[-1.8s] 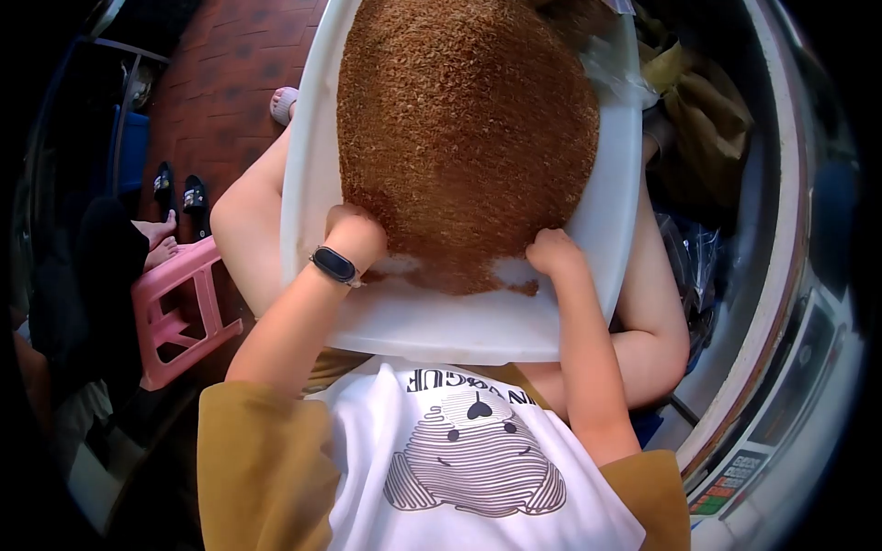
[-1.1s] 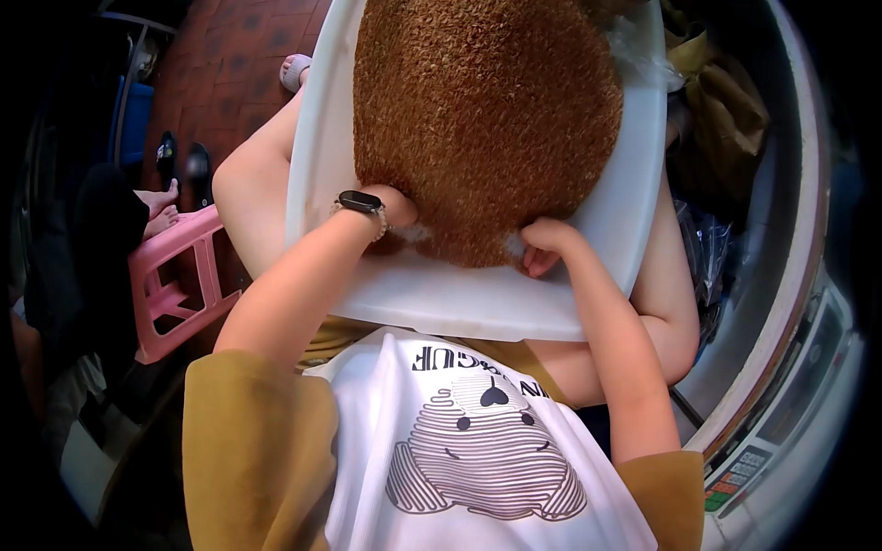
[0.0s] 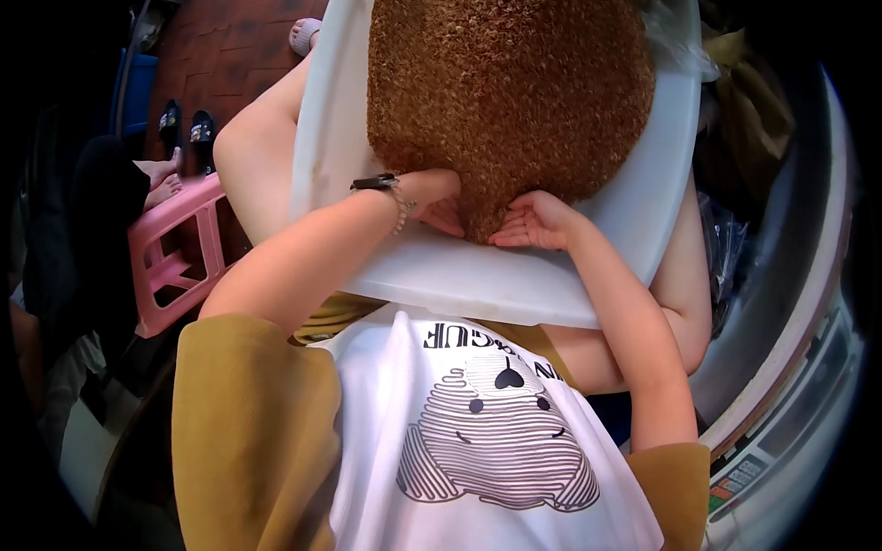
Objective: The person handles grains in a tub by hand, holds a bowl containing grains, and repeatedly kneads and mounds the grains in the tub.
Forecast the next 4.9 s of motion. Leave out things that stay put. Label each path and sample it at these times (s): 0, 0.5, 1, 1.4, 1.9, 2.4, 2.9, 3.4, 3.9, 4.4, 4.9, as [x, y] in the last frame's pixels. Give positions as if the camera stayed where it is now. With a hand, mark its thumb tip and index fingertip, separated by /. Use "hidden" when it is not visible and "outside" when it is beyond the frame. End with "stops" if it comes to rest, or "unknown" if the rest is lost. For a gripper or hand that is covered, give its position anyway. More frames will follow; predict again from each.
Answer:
pile of reddish-brown grains: [504, 85] [507, 94] [503, 104] [501, 113] [503, 110] [516, 95] [537, 88] [545, 90] [533, 90] [571, 107] [549, 85]
left hand: [456, 194]/[453, 210] [462, 194]/[462, 207] [463, 194]/[470, 202] [464, 188]/[478, 197] [464, 191]/[484, 202] [494, 161]/[511, 181] [586, 220]/[590, 218] [590, 212]/[590, 216] [562, 193]/[563, 217] [562, 182]/[558, 189] [527, 257]/[512, 269]
right hand: [509, 203]/[499, 222] [506, 198]/[497, 211] [507, 193]/[486, 198] [497, 197]/[499, 209] [524, 218]/[536, 234] [526, 239]/[522, 237] [508, 258]/[499, 254] [499, 257]/[488, 250] [481, 241]/[468, 230] [504, 166]/[484, 176] [475, 173]/[452, 200]

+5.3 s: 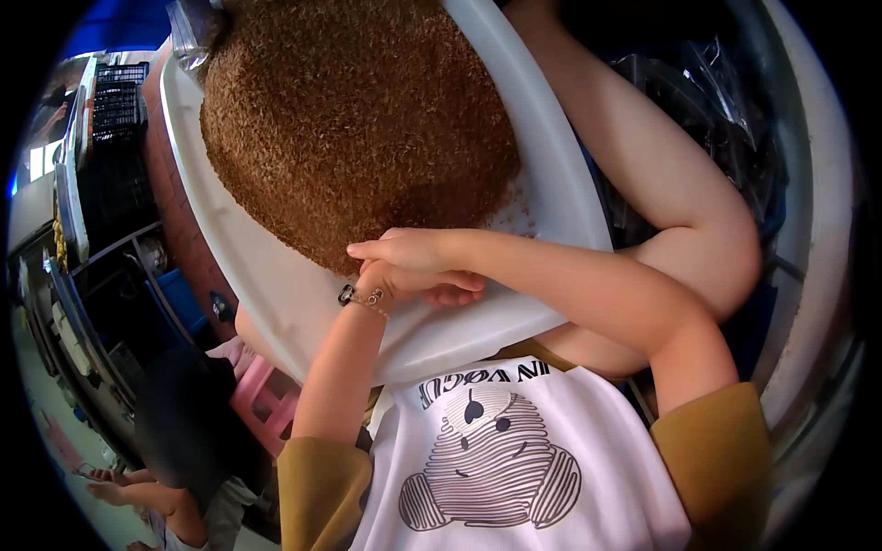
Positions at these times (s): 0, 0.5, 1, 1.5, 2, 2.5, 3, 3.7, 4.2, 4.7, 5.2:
pile of reddish-brown grains: [358, 121] [356, 126] [355, 133] [359, 137] [357, 140] [309, 145] [244, 197] [331, 140] [323, 151] [333, 163] [344, 163]
left hand: [449, 252]/[463, 281] [404, 291]/[406, 298] [341, 266]/[330, 273] [377, 274]/[376, 291] [388, 259]/[405, 258] [332, 234]/[352, 210] [194, 177]/[217, 142] [408, 315]/[406, 312] [389, 287]/[375, 271] [393, 285]/[380, 252] [389, 260]/[385, 235]
right hand: [354, 252]/[374, 282] [370, 268]/[379, 261] [484, 225]/[493, 220] [464, 246]/[469, 245] [426, 253]/[430, 253] [390, 230]/[374, 217] [256, 110]/[254, 77] [451, 283]/[434, 256] [442, 259]/[430, 232] [434, 249]/[420, 218] [429, 240]/[412, 206]

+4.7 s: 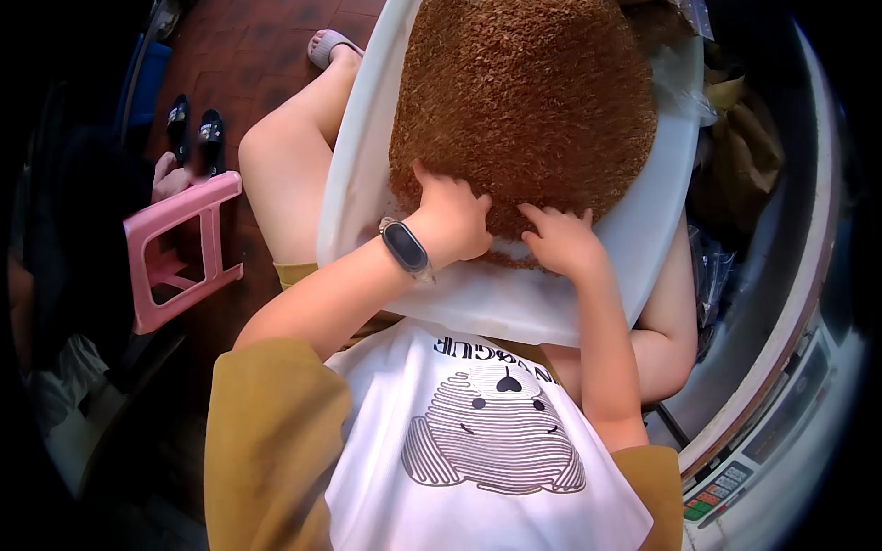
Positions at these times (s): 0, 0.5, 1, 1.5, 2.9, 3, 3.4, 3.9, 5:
pile of reddish-brown grains: [520, 110] [519, 117] [517, 125] [519, 118] [520, 127] [518, 132] [516, 140] [526, 114] [546, 119]
left hand: [480, 236]/[477, 200] [482, 212]/[479, 190] [480, 205]/[491, 183] [512, 165]/[529, 127] [488, 189]/[462, 192] [492, 193]/[465, 196] [491, 198]/[472, 207] [490, 193]/[468, 197] [461, 119]/[439, 121]
right hand: [530, 235]/[527, 204] [530, 226]/[527, 191] [526, 217]/[525, 194] [548, 177]/[548, 139] [517, 204]/[503, 216] [514, 208]/[502, 219] [510, 211]/[493, 225] [518, 206]/[501, 219] [623, 163]/[615, 164]

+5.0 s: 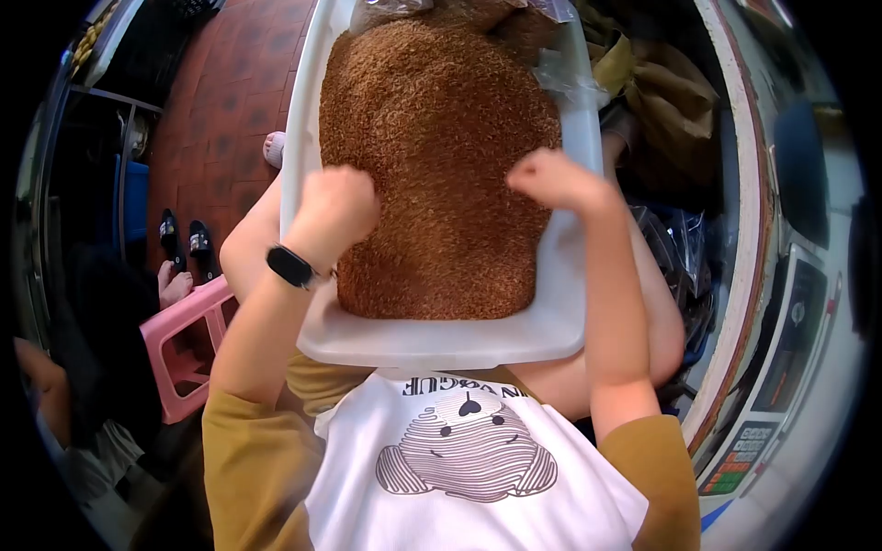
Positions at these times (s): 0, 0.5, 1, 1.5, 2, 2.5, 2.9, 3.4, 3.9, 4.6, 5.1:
left hand: [364, 199]/[352, 205] [395, 251]/[395, 245] [401, 192]/[432, 192] [422, 54]/[425, 59] [426, 57]/[419, 46] [430, 143]/[426, 136] [414, 175]/[406, 166] [407, 157]/[403, 153] [407, 152]/[404, 148] stops
right hand: [518, 181]/[516, 184] [468, 249]/[455, 261] [474, 189]/[446, 189] [452, 42]/[438, 46] [442, 51]/[437, 52] [445, 138]/[445, 137] [479, 167]/[471, 175] [484, 162]/[493, 188] [482, 163]/[494, 189] [491, 176]/[503, 182] [469, 130]/[472, 125]

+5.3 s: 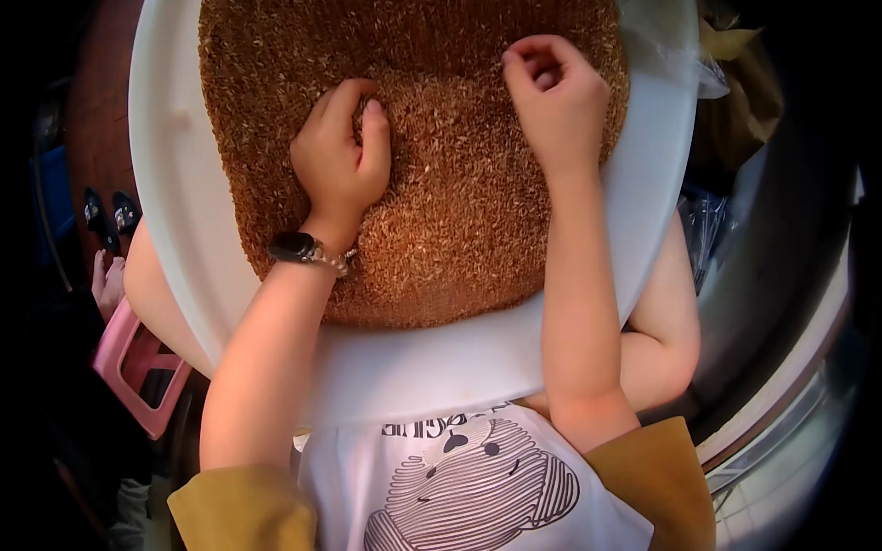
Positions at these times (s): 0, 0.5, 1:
right hand: [516, 62]/[517, 64] [543, 96]/[547, 65] [539, 87]/[529, 56]

